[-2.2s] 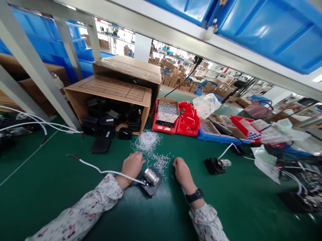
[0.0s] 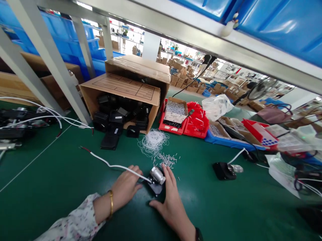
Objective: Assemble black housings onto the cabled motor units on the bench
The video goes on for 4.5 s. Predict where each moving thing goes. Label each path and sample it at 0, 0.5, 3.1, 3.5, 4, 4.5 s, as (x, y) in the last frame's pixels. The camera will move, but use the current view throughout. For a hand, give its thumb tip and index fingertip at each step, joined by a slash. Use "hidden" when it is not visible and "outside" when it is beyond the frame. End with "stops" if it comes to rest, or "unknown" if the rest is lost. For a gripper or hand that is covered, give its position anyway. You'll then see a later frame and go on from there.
cabled motor unit with black housing: (156, 181) (156, 192) (202, 164) stops
motor unit with white cable: hidden hidden (82, 161) (130, 175) (135, 171) (135, 172)
left hand: (140, 180)/(142, 180) (138, 177)/(140, 177) (90, 167)/(77, 150) (125, 188)/(121, 159) (131, 181)/(134, 158) (132, 182)/(133, 157)
right hand: (154, 199)/(164, 171) (158, 208)/(163, 179) (129, 190)/(137, 168) (128, 187)/(136, 163) (158, 154)/(159, 153) (168, 131)/(170, 133)

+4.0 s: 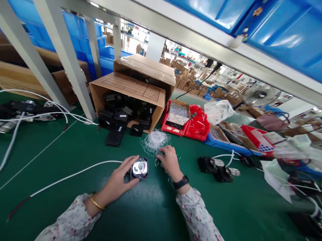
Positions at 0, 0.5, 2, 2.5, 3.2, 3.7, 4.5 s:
motor unit with white cable: (139, 169) (139, 169) (148, 170) stops
thin white sealing ring: hidden (168, 137) (181, 165) (149, 171) stops
left hand: (135, 178)/(139, 156) (136, 179)/(138, 155) (148, 184)/(148, 155) (148, 184)/(149, 157) (148, 183)/(144, 154) stops
right hand: (160, 153)/(161, 153) (173, 132)/(174, 134) (190, 170)/(192, 175) (151, 166)/(151, 167) (151, 158)/(148, 157) (146, 156)/(145, 158) (145, 157)/(148, 161)

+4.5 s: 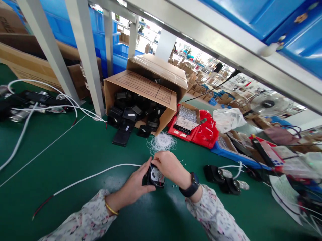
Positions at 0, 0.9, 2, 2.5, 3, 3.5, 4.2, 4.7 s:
black plastic housing: (144, 131) (144, 131) (144, 131) (144, 131) (144, 131) (161, 138) (202, 197) (156, 173)
left hand: (154, 188)/(152, 158) (153, 191)/(150, 171) (153, 173)/(154, 163) (153, 175)/(157, 158) (153, 178)/(156, 157) (148, 181)/(155, 158) (154, 180)/(156, 157) (158, 190)/(154, 158)
right hand: (153, 160)/(156, 165) (156, 164)/(155, 165) (163, 169)/(160, 171) (166, 179)/(167, 162) (167, 162)/(165, 150) (170, 138)/(167, 135) (202, 208)/(204, 185) (150, 189)/(153, 158)

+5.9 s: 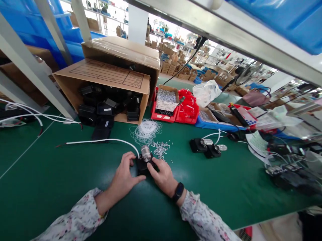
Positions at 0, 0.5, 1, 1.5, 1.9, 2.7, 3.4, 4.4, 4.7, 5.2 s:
motor unit with white cable: (146, 163) (159, 169) stops
black plastic housing: (145, 170) (159, 177) stops
left hand: (142, 175)/(138, 158) (148, 175)/(153, 159) (148, 152)/(150, 155) (142, 150)/(144, 151) (145, 152)/(146, 155) (151, 161)/(156, 161) (149, 163)/(152, 161) (145, 151)/(146, 153) (149, 176)/(153, 176) (154, 184)/(153, 187)
right hand: (154, 171)/(147, 166) (173, 162)/(174, 161) (170, 158)/(170, 157) (167, 159)/(163, 161) (169, 160)/(164, 159) (171, 159)/(169, 162) (171, 164)/(170, 163) (171, 180)/(171, 180) (172, 183)/(168, 183) (166, 183)/(170, 164)

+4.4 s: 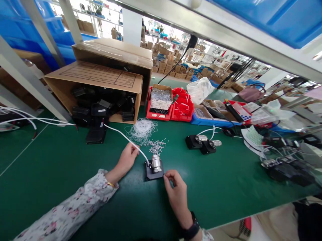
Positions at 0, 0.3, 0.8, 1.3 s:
left hand: (140, 150)/(141, 151) (143, 173)/(147, 173) (149, 181)/(148, 184) (149, 180)/(147, 163)
right hand: (166, 176)/(166, 177) (167, 179)/(163, 179) (160, 180)/(164, 161) (158, 183)/(160, 156)

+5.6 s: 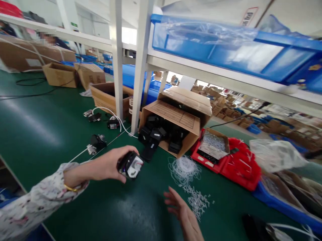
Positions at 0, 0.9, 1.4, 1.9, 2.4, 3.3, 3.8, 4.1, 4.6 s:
motor unit with white cable: (131, 165) (160, 188) (160, 188) (160, 188) (160, 186) (172, 190) stops
thin white sealing ring: hidden hidden (175, 165) (207, 184) outside outside (177, 214) (172, 196) (173, 188)
left hand: (130, 181)/(141, 154) (158, 201)/(162, 175) (157, 203)/(162, 176) (159, 200)/(161, 175) (162, 199)/(160, 174) (173, 202)/(174, 174) (173, 205)/(175, 178) (172, 206)/(174, 177) (170, 204)/(171, 172)
right hand: (184, 205)/(170, 192) (173, 158)/(173, 160) (174, 152)/(173, 153) (208, 178)/(210, 182) outside outside (189, 203)/(192, 210) (176, 185)/(176, 187) (178, 179)/(178, 180)

